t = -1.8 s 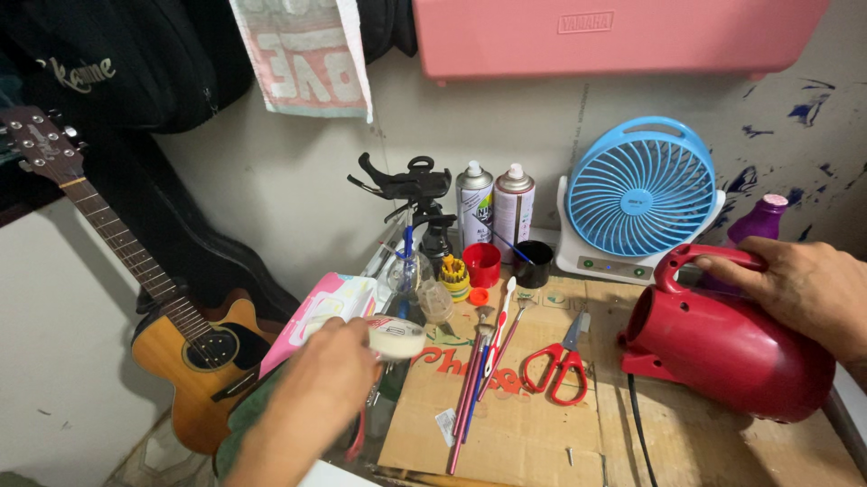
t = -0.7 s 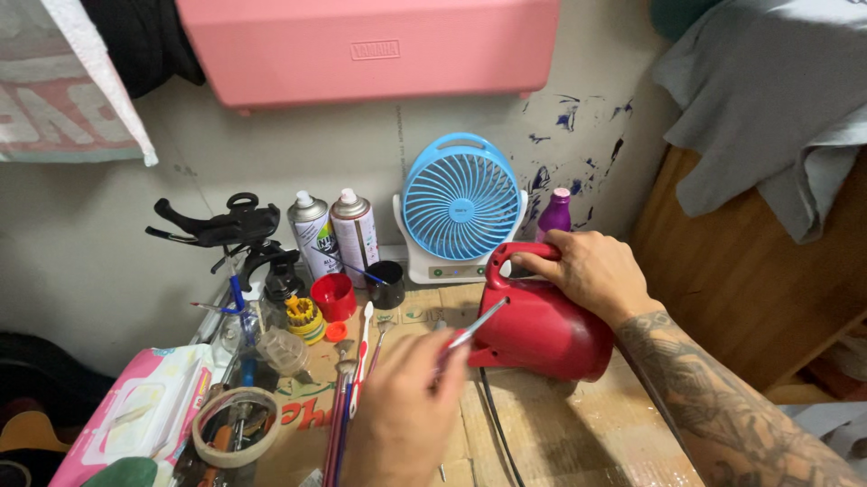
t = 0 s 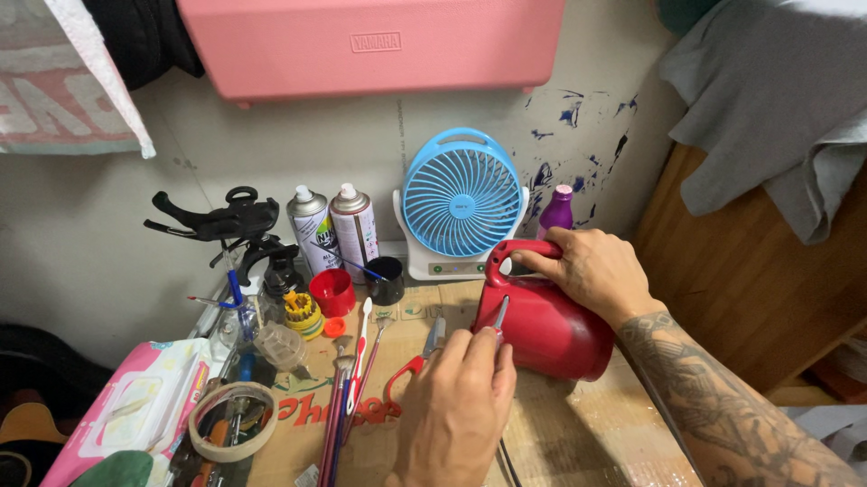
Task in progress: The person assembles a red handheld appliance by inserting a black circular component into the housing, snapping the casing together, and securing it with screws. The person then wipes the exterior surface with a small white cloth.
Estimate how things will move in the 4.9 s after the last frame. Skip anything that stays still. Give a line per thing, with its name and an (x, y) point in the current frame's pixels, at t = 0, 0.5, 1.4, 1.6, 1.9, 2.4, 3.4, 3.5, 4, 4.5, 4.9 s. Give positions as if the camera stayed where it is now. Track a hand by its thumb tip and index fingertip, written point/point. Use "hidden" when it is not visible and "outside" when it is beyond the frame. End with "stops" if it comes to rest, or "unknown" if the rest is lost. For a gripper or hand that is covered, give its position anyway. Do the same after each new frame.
left hand: (509, 354)/(493, 340) (531, 354)/(506, 324) (529, 357)/(518, 344) (538, 356)/(507, 335) (529, 369)/(518, 350) (520, 370)/(511, 356) (525, 366)/(515, 347) (525, 369)/(520, 341) (524, 368)/(518, 341) (517, 373)/(511, 336) (515, 369)/(516, 350)

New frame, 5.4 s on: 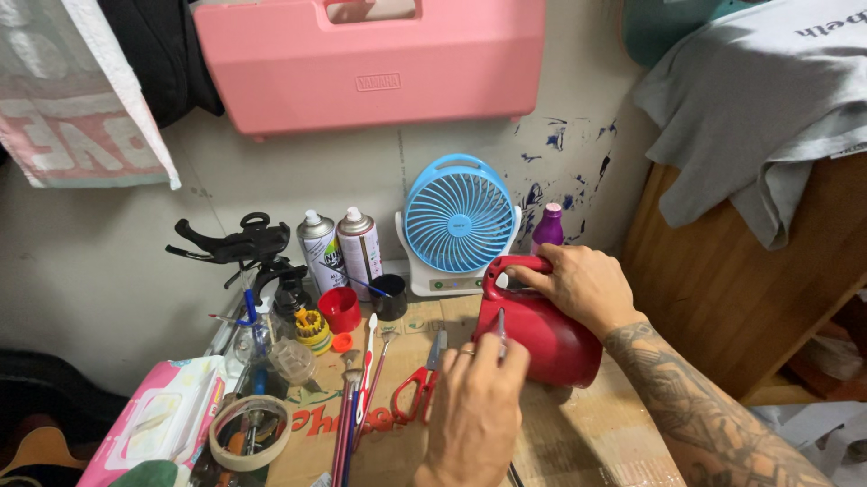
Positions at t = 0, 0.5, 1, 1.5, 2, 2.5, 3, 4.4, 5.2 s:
red handheld vacuum body: (540, 334) (541, 333) (532, 328) (539, 336) (542, 338) (547, 340) (584, 395) (542, 376) (540, 371)
red-handled screwdriver: (501, 338) (501, 329) (485, 306) (472, 287) (461, 271) (478, 269) (500, 302) (437, 355) (416, 391)
left hand: (516, 370)/(511, 356) (510, 367)/(510, 346) (528, 428)/(529, 414) (500, 416)/(520, 399) (491, 301)/(473, 274) (502, 295)/(489, 275) (527, 325)/(512, 325) (436, 385)/(444, 368) (515, 441)/(480, 331)
right hand: (514, 273)/(546, 264) (514, 273)/(545, 265) (514, 267)/(545, 259) (519, 274)/(546, 266) (550, 257)/(557, 260) (614, 317)/(585, 305) (639, 335)/(607, 355) (562, 432)/(553, 330) (564, 423)/(553, 328)

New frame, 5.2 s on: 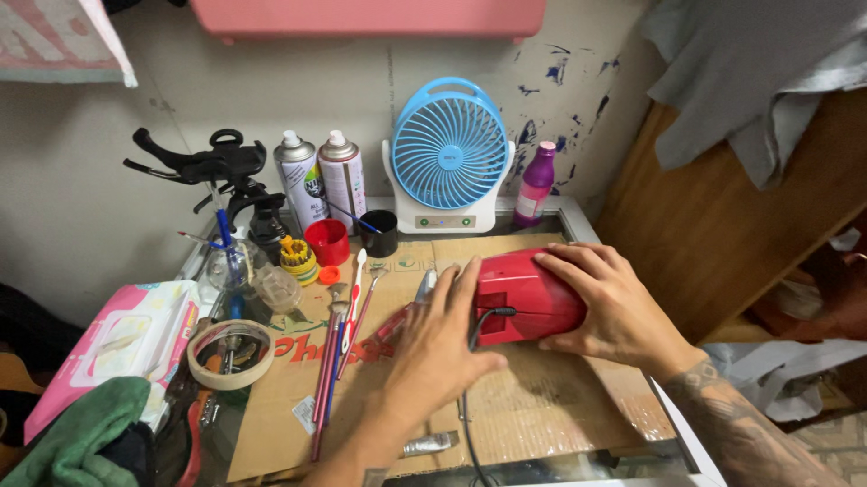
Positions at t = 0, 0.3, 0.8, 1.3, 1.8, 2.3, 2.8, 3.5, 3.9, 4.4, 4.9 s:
red handheld vacuum body: (526, 298) (557, 290) (596, 276) (589, 279) (550, 280) (542, 286) (558, 285) (549, 272) (547, 277) stops
left hand: (496, 363)/(467, 257) (488, 349)/(494, 241) (559, 302)/(579, 233) (559, 305)/(583, 235) (506, 256)/(486, 251) (514, 267)/(516, 286) (523, 296)/(526, 284) (514, 282)/(515, 267) (499, 286)/(473, 279) (364, 318)/(362, 311) (435, 379)/(430, 375)
right hand: (545, 346)/(541, 255) (571, 341)/(571, 247) (596, 335)/(613, 234) (567, 328)/(601, 235) (534, 319)/(569, 246) (505, 338)/(516, 270) (644, 289)/(617, 266) (589, 268)/(580, 245) (582, 271)/(581, 248) (581, 277)/(582, 257) (582, 281)/(584, 250)

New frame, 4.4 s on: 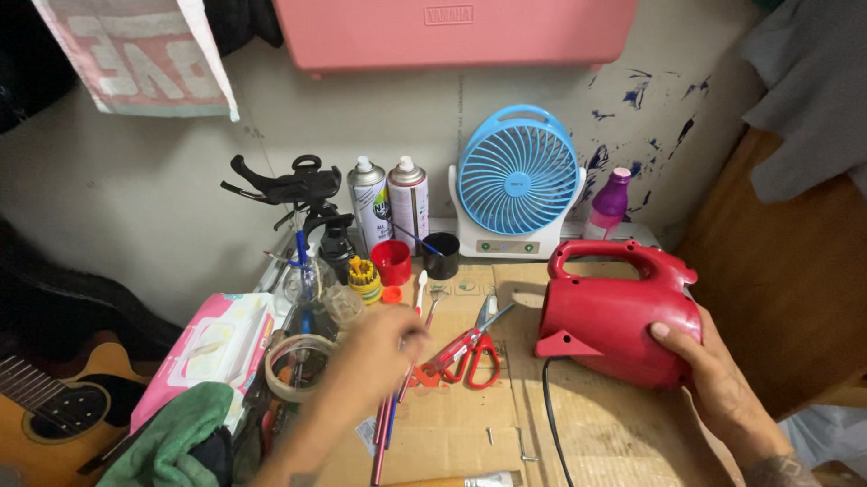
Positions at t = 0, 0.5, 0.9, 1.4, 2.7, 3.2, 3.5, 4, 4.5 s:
red-handled screwdriver: (457, 348) (457, 348) (457, 348) hidden (584, 312) (620, 316) (639, 315) (649, 310) (646, 315)
left hand: (427, 347)/(425, 339) (496, 417)/(491, 413) (570, 338)/(558, 340) (548, 313)/(529, 315) (589, 331)/(574, 299) (613, 343)/(609, 290) (619, 340)/(634, 294) (633, 336)/(646, 288) (618, 338)/(631, 295)

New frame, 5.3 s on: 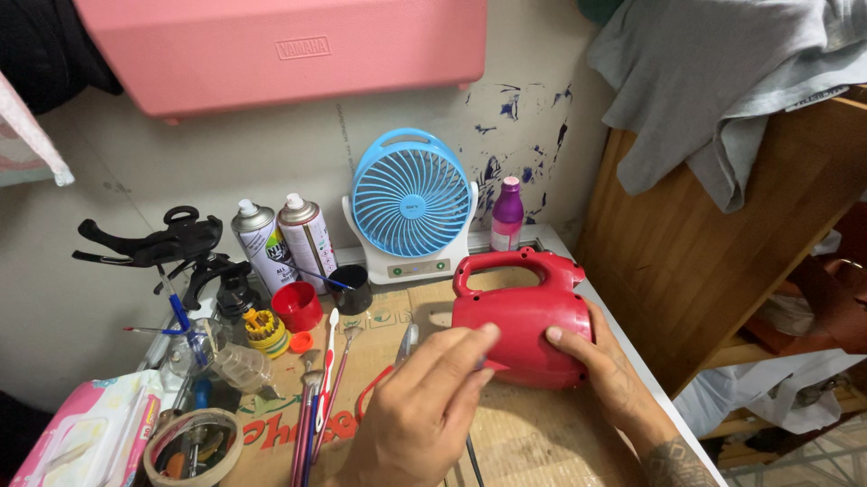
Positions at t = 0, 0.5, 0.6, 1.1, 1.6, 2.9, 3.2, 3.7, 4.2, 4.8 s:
red-handled screwdriver: (480, 361) (475, 352) (478, 349) (475, 345) (476, 346) hidden hidden hidden (472, 333) hidden
left hand: (485, 376)/(490, 339) (479, 364)/(477, 323) (483, 366)/(481, 327) (498, 369)/(484, 322) (494, 372)/(476, 329) (496, 292)/(468, 354) (474, 305)/(481, 312) (510, 300)/(489, 354) (508, 337)/(473, 301) (497, 293)/(479, 354)

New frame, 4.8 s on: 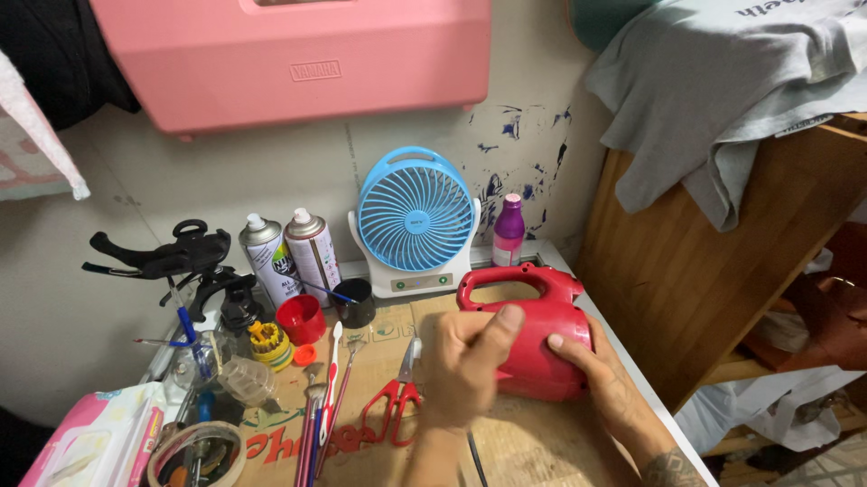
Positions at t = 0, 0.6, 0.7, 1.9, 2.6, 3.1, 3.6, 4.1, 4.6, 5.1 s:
red-handled screwdriver: hidden hidden hidden hidden (492, 344) (488, 342) (485, 341) (479, 340) (473, 347) (478, 338)
left hand: (506, 308)/(488, 367) (527, 333)/(511, 325) (526, 325)/(524, 342) (511, 311)/(511, 356) (526, 334)/(496, 306) (503, 319)/(475, 374) (525, 345)/(486, 317) (509, 302)/(500, 350) (529, 327)/(501, 316) (502, 297)/(501, 342)

